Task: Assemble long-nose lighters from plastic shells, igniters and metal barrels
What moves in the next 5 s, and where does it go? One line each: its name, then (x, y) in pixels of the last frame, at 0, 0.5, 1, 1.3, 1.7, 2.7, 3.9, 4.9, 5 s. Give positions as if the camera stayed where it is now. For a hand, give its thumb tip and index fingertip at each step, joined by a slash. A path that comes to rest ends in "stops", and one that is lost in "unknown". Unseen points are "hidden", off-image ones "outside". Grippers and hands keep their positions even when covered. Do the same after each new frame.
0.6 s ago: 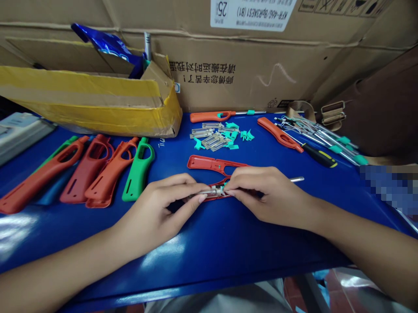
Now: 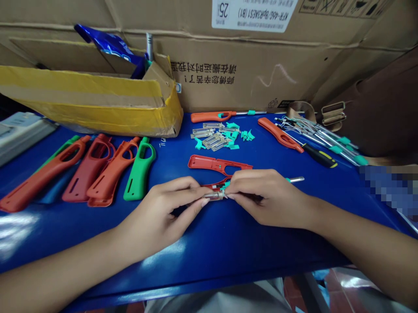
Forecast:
small clear lighter fuel tank: (210, 196) (208, 189) (209, 190) (208, 190) (207, 189) (207, 192) (203, 190) stops
left hand: (205, 202)/(224, 194) (205, 195)/(217, 190) (205, 195)/(219, 189) (207, 194)/(218, 191) (207, 194)/(218, 191) (205, 198)/(218, 188) (204, 195)/(215, 187) (200, 193)/(206, 191) (199, 193)/(206, 190)
right hand: (232, 194)/(226, 203) (229, 186)/(226, 194) (227, 188)/(225, 195) (226, 190)/(225, 195) (228, 191)/(224, 193) (230, 191)/(222, 191) (228, 190)/(221, 188) (231, 215)/(211, 191) (233, 210)/(210, 185)

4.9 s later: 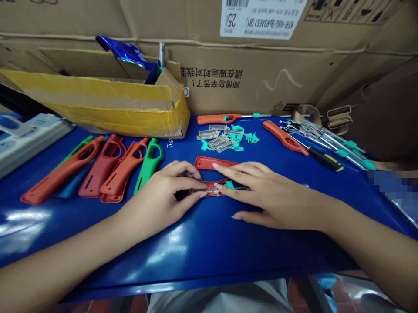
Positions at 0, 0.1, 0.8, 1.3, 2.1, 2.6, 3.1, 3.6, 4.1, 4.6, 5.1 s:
left hand: (206, 192)/(212, 190) (206, 192)/(212, 190) (205, 198)/(227, 192) (202, 198)/(228, 192) (200, 197)/(230, 192) (200, 198)/(231, 195) (198, 200)/(231, 195) (197, 200)/(232, 193) (197, 201)/(231, 192) (199, 201)/(229, 192) (200, 194)/(207, 191)
right hand: (236, 214)/(216, 191) (238, 209)/(216, 184) (243, 194)/(242, 194) (243, 194)/(242, 196) (243, 186)/(242, 191) (247, 190)/(246, 196) (247, 194)/(245, 196) (240, 189)/(243, 192) (251, 195)/(247, 201) (253, 194)/(247, 201) (252, 189)/(246, 193)

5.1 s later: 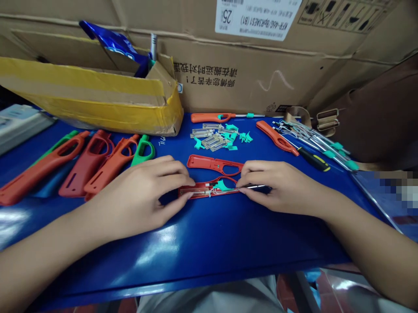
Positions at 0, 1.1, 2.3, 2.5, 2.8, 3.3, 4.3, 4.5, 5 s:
red lighter cover shell: (215, 164) (215, 164) (218, 164) (217, 160) (218, 169) (216, 182) stops
left hand: (191, 193)/(198, 190) (191, 194)/(194, 194) (194, 191)/(195, 187) (193, 179)/(198, 166) (190, 180)/(199, 164) (195, 191)/(201, 179) (195, 196)/(200, 186) (195, 196)/(199, 186) (194, 193)/(200, 180)
right hand: (243, 189)/(237, 192) (226, 221)/(204, 195) (239, 174)/(240, 176) (242, 162)/(243, 162) (240, 165)/(232, 161) (231, 192)/(224, 175) (229, 193)/(223, 182) stops

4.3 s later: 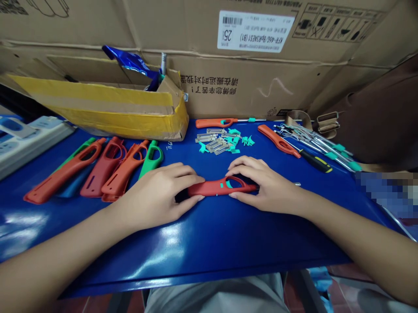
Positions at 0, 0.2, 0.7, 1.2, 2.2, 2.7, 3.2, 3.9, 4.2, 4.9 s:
red lighter body with metal barrel: (223, 191) (223, 191) (221, 188) (221, 185) (221, 199) (219, 202) (220, 183) (219, 185) (219, 200) (219, 201)
red lighter cover shell: (220, 186) (220, 186) (219, 184) (219, 181) (219, 195) (218, 198) (219, 180) (217, 182) (217, 198) (216, 198)
left hand: (202, 196)/(206, 187) (201, 196)/(205, 187) (201, 193)/(206, 181) (201, 191)/(204, 181) (213, 204)/(219, 199) (217, 211)/(222, 198) (203, 191)/(209, 184) (209, 184)/(214, 180) (213, 210)/(220, 195) (217, 210)/(222, 197)
right hand: (233, 193)/(227, 183) (233, 193)/(228, 182) (232, 191)/(226, 182) (233, 189)/(233, 183) (227, 203)/(222, 194) (227, 204)/(223, 197) (238, 188)/(239, 183) (237, 194)/(223, 177) (232, 208)/(221, 192) (229, 205)/(223, 193)

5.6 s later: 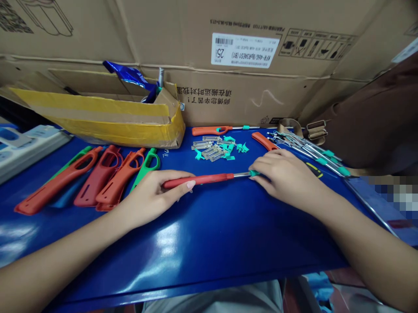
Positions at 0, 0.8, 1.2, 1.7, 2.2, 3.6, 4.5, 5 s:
red lighter body with metal barrel: (209, 179) (209, 187) (210, 189) (210, 197) (219, 189) (219, 189) (214, 193) (212, 195)
red lighter cover shell: (202, 178) (204, 186) (205, 188) (205, 195) (215, 188) (214, 188) (212, 192) (210, 194)
black and yellow screwdriver: (312, 169) (312, 169) (312, 169) (312, 169) (312, 169) hidden (198, 158) (177, 164)
left hand: (199, 184)/(196, 187) (205, 195)/(206, 192) (206, 192)/(195, 211) (204, 208)/(209, 202) (196, 198)/(205, 182) (194, 198)/(204, 185) (194, 203)/(209, 190) (194, 204)/(209, 189)
right hand: (254, 175)/(254, 177) (236, 188)/(236, 183) (236, 191)/(236, 188) (235, 194)/(234, 193) (244, 185)/(248, 185) unknown

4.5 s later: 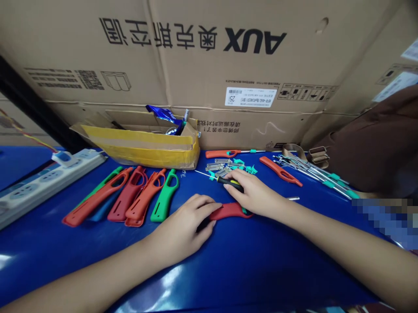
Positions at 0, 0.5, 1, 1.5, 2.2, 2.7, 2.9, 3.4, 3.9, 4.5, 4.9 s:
red lighter body with metal barrel: (230, 211) (228, 214) (230, 212) (232, 210) (232, 210) (232, 210) (232, 210) (232, 210) (232, 210) (236, 209) (241, 216)
red lighter cover shell: (228, 210) (226, 213) (228, 210) (230, 209) (230, 209) (230, 209) (230, 209) (230, 209) (230, 209) (233, 208) (238, 216)
black and yellow screwdriver: (225, 181) (209, 184) (221, 180) (241, 185) (241, 188) (237, 191) (237, 191) (238, 190) (237, 191) (279, 175) (251, 185)
left hand: (211, 221)/(225, 209) (212, 222)/(225, 207) (216, 218)/(226, 208) (203, 186)/(212, 181) (207, 190)/(211, 189) (196, 184)/(202, 180) (196, 185)/(202, 180) (198, 186)/(203, 181) (199, 187)/(204, 180) (219, 224)/(224, 200) (225, 233)/(232, 214)
right hand: (226, 186)/(223, 184) (212, 188)/(211, 187) (225, 182)/(223, 179) (245, 182)/(244, 185) (245, 185)/(244, 188) (241, 190)/(237, 191) (240, 188)/(237, 192) (241, 186)/(239, 191) (242, 186)/(239, 192) (281, 153)/(284, 168) (246, 169)/(252, 156)

